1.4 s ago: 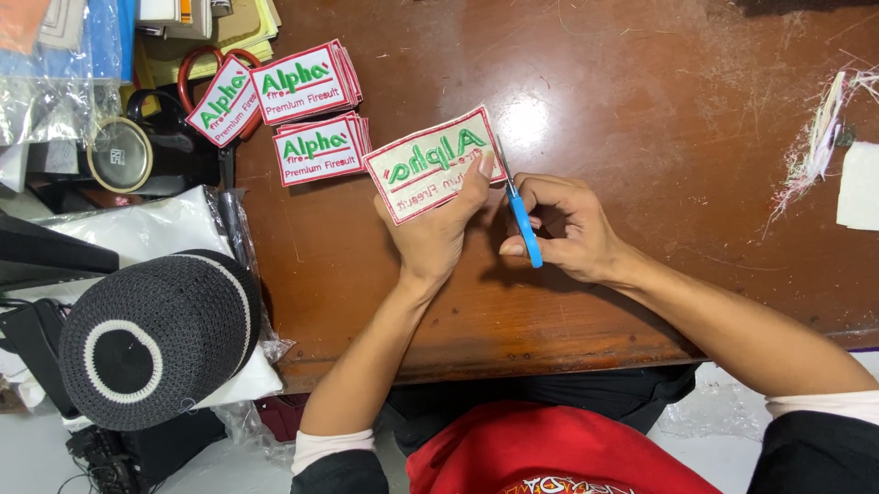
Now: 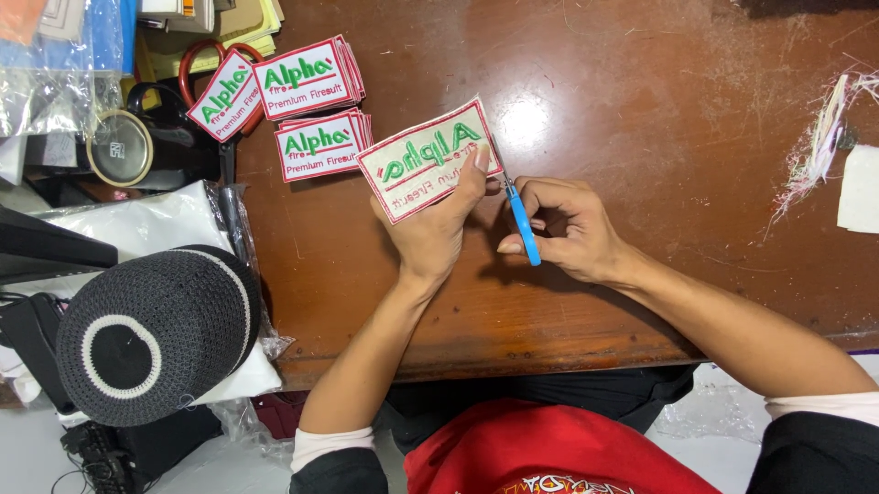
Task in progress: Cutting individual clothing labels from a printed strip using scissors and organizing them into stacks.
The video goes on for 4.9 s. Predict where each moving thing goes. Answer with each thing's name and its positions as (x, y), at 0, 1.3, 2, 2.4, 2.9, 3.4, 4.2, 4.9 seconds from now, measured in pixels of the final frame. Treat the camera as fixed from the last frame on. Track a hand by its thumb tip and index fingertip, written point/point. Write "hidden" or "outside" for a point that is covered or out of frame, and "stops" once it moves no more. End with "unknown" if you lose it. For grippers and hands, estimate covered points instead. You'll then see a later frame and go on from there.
white embroidered Alpha label with red border: (430, 161) (436, 164) (441, 168) (436, 169) (433, 171) (439, 174) (444, 178) (438, 183)
left hand: (500, 152)/(475, 144) (495, 154)/(480, 151) (498, 160)/(485, 160) (483, 150)/(476, 157) (485, 154)/(480, 164) (493, 158)/(491, 175) (499, 162)/(497, 176) (481, 163)/(476, 174)

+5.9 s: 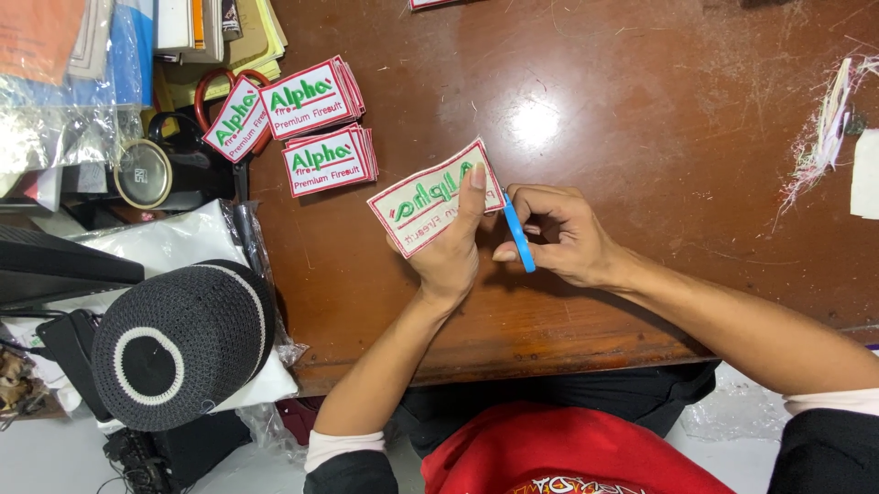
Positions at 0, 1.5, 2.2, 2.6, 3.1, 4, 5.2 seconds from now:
left hand: (485, 170)/(481, 192) (486, 170)/(488, 204) (487, 172)/(479, 200) (484, 172)/(477, 205) stops

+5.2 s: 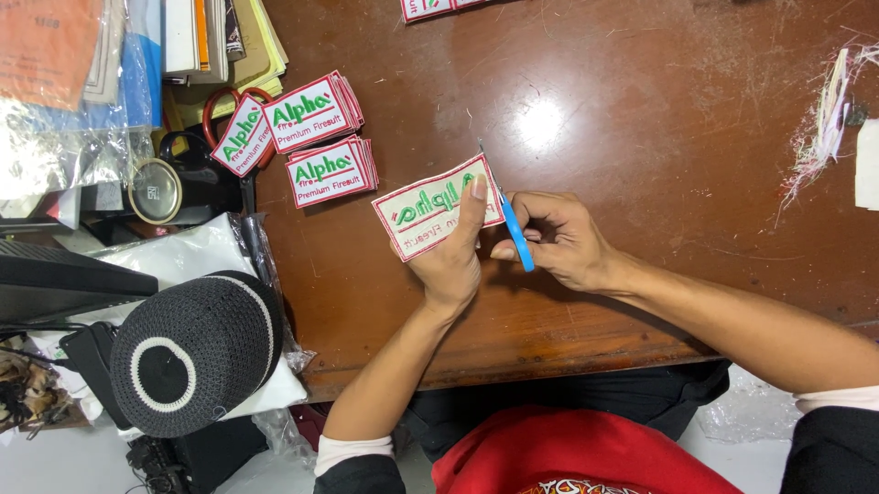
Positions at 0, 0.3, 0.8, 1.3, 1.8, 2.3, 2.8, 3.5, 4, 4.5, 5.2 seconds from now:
white embroidered Alpha label with red border: (438, 207) (436, 207) (431, 207) (436, 208) (420, 203) (422, 201) (419, 201) (424, 205) (425, 204) (416, 204) (401, 181)
left hand: (486, 174)/(473, 213) (485, 175)/(472, 212) (474, 179)/(470, 211) (477, 171)/(474, 203) (463, 164)/(456, 203) (467, 169)/(464, 205) (464, 173)/(464, 206) (471, 177)/(470, 207) (469, 177)/(468, 214) (461, 174)/(460, 207) (445, 157)/(450, 175)
right hand: (490, 250)/(521, 249) (490, 245)/(522, 252) (493, 267)/(519, 255) (491, 244)/(523, 249) (491, 266)/(514, 258) (487, 263)/(514, 255) (482, 258)/(517, 256) (484, 260)/(519, 258) (485, 256)/(520, 259) (489, 266)/(516, 260) (488, 259)/(518, 256)

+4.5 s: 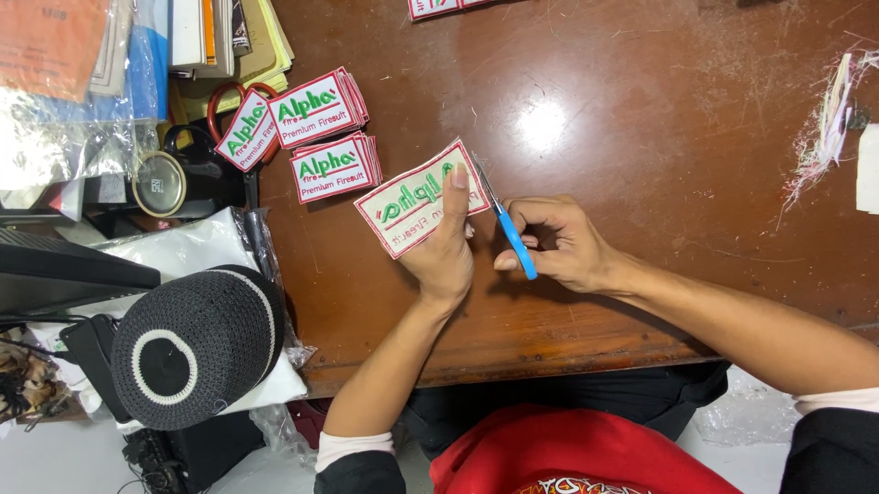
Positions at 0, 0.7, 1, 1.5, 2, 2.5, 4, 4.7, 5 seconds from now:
white embroidered Alpha label with red border: (422, 199) (407, 176) (416, 177) (418, 178) (416, 178) (414, 179) (416, 177) (409, 178) (419, 178)
left hand: (467, 170)/(465, 203) (451, 153)/(456, 171) (467, 158)/(463, 171) (468, 161)/(461, 173) (464, 160)/(464, 179) (464, 159)/(464, 178) (462, 161)/(459, 174) (460, 160)/(450, 169) (467, 164)/(457, 173)

